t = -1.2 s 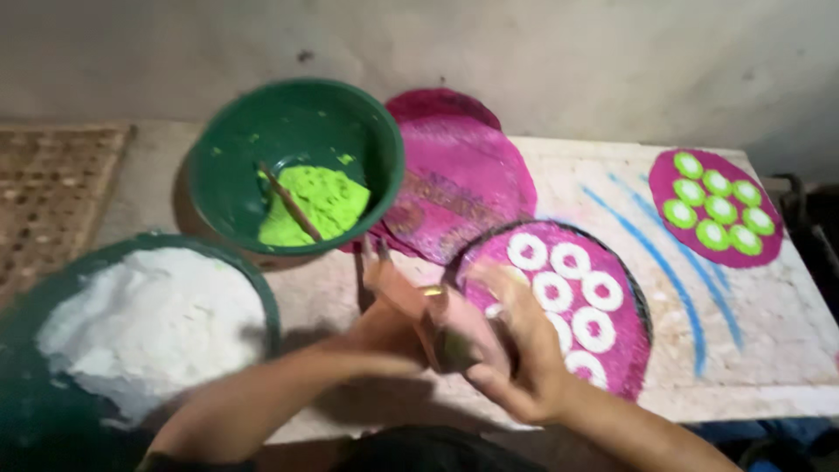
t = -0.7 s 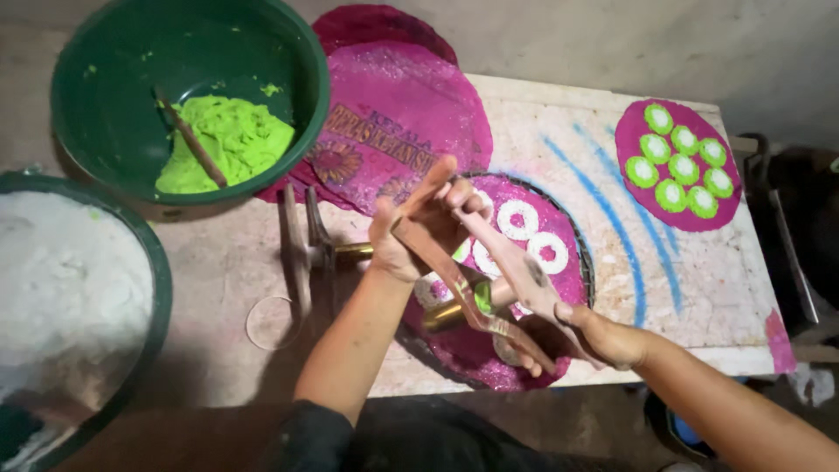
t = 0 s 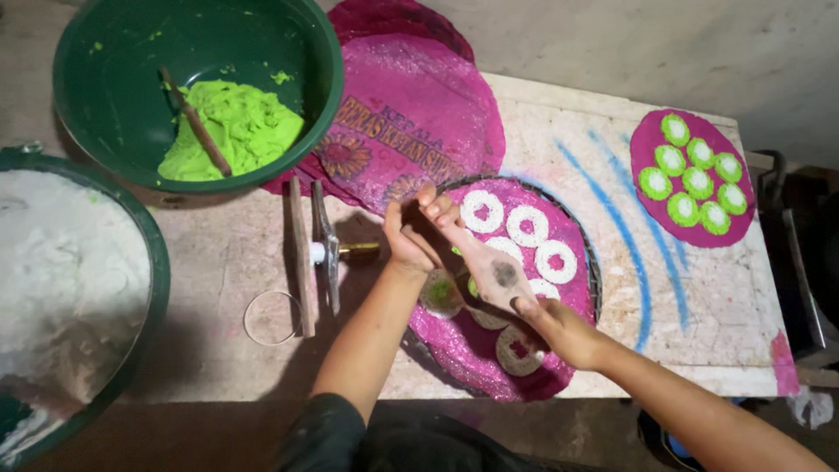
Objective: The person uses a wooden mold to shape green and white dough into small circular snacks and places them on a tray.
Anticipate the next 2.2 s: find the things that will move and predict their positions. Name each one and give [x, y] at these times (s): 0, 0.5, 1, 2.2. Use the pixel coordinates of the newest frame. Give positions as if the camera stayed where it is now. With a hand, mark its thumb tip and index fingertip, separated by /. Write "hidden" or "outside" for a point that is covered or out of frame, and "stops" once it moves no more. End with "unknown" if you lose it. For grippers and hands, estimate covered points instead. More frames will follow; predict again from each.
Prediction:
wooden dough press with brass cylinder: [493, 274] [542, 295] [541, 297] [591, 322]
left hand: [390, 199]/[419, 205] [462, 202]/[481, 207] [468, 206]/[484, 217] [549, 204]/[564, 229]
right hand: [519, 301]/[517, 331] [585, 319]/[562, 354] [561, 328]/[560, 367] [617, 357]/[586, 383]

